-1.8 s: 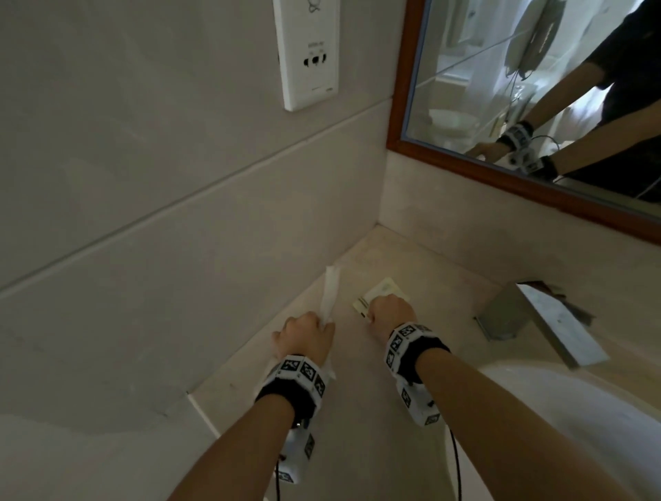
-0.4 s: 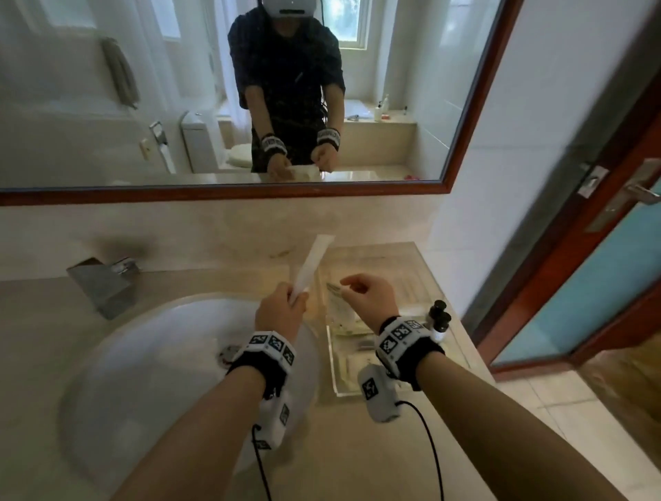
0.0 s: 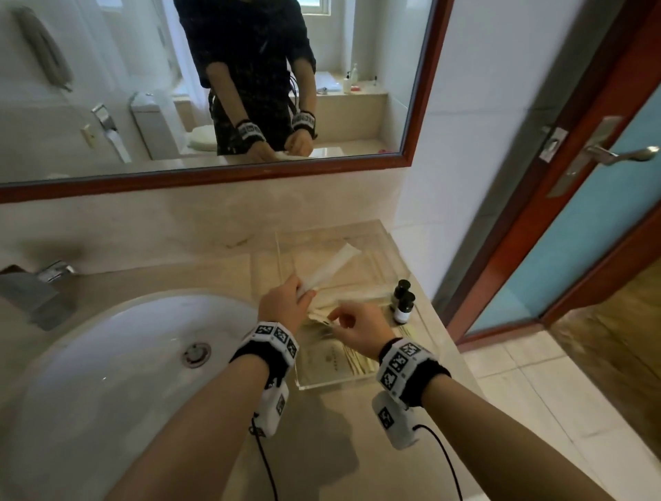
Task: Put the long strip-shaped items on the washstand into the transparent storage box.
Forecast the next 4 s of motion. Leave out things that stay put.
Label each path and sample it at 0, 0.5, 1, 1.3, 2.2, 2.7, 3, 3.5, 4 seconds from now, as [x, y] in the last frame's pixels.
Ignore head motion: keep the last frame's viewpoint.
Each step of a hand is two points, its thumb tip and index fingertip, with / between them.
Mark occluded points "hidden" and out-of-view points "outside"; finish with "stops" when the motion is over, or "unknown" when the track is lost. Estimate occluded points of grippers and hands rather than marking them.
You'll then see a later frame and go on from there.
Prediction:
long white strip packet: [322, 275] [345, 301] [358, 301] [350, 301] [346, 306] [341, 312] stops
flat cream packet with gold stripes: [323, 318] [351, 327] [395, 333] [402, 337] [383, 341] [406, 338] [406, 338] hidden hidden
left hand: [316, 289]/[302, 294] [326, 304]/[317, 305] [340, 306]/[338, 298] [332, 303]/[331, 303] [334, 317]/[333, 314] [263, 309]/[267, 303] [58, 367]/[71, 354] outside outside
right hand: [332, 323]/[327, 318] [366, 332]/[364, 329] [378, 352]/[381, 351] [360, 341]/[369, 330] [379, 338]/[392, 342] [291, 300]/[299, 297] [123, 329]/[137, 331] outside outside

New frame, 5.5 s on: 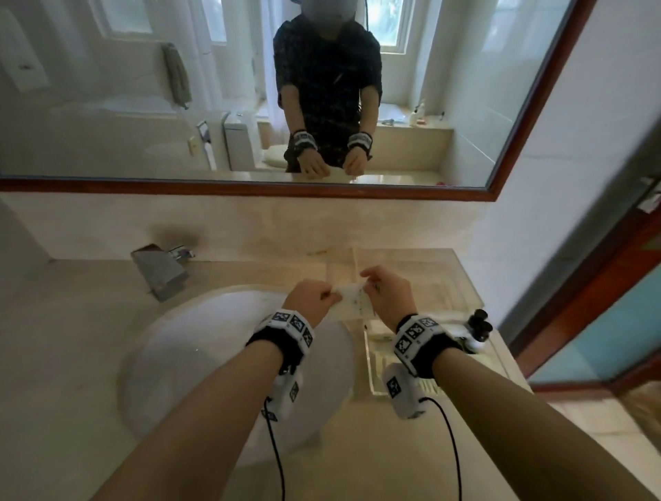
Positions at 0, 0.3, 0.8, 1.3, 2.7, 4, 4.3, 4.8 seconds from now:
small white sachet with gold stripes: [352, 301] [388, 318] [411, 338] [439, 364] [458, 376] [420, 381] stops
left hand: [340, 293]/[323, 304] [380, 310]/[363, 321] [407, 328]/[402, 319] [440, 350]/[435, 339] [457, 371]/[454, 351] [391, 344]/[392, 345] [404, 349]/[404, 347] [430, 371]/[419, 354]
right hand: [370, 284]/[362, 276] [408, 301]/[399, 293] [433, 321]/[422, 314] [466, 340]/[454, 334] [498, 354]/[488, 351] [438, 337]/[443, 347] [436, 339]/[439, 344] [430, 347]/[435, 352]

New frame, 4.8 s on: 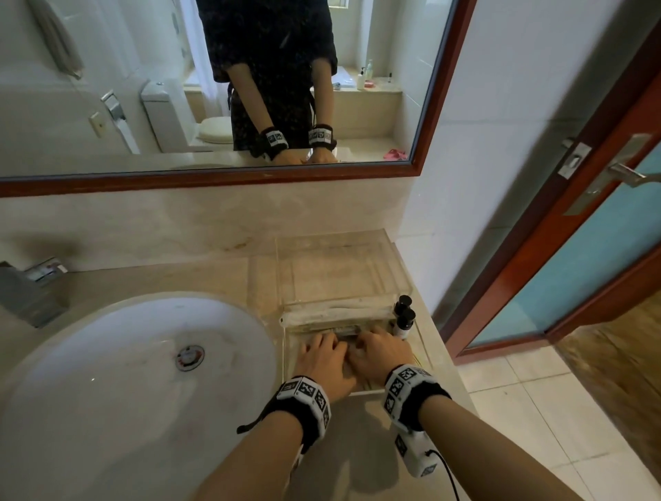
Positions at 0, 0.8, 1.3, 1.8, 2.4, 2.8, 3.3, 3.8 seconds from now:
left hand: [351, 370]/[342, 351] [349, 361]/[345, 345] [350, 361]/[346, 352] [352, 357]/[343, 362] [352, 343]/[335, 337] [356, 342]/[362, 328] [344, 338]/[342, 321] [340, 338]/[338, 321]
right hand: [351, 344]/[360, 347] [356, 365]/[361, 349] [355, 352]/[365, 357] [357, 342]/[359, 351] [372, 326]/[369, 344] [376, 323]/[373, 339] [375, 324]/[374, 342] [375, 327]/[371, 336]

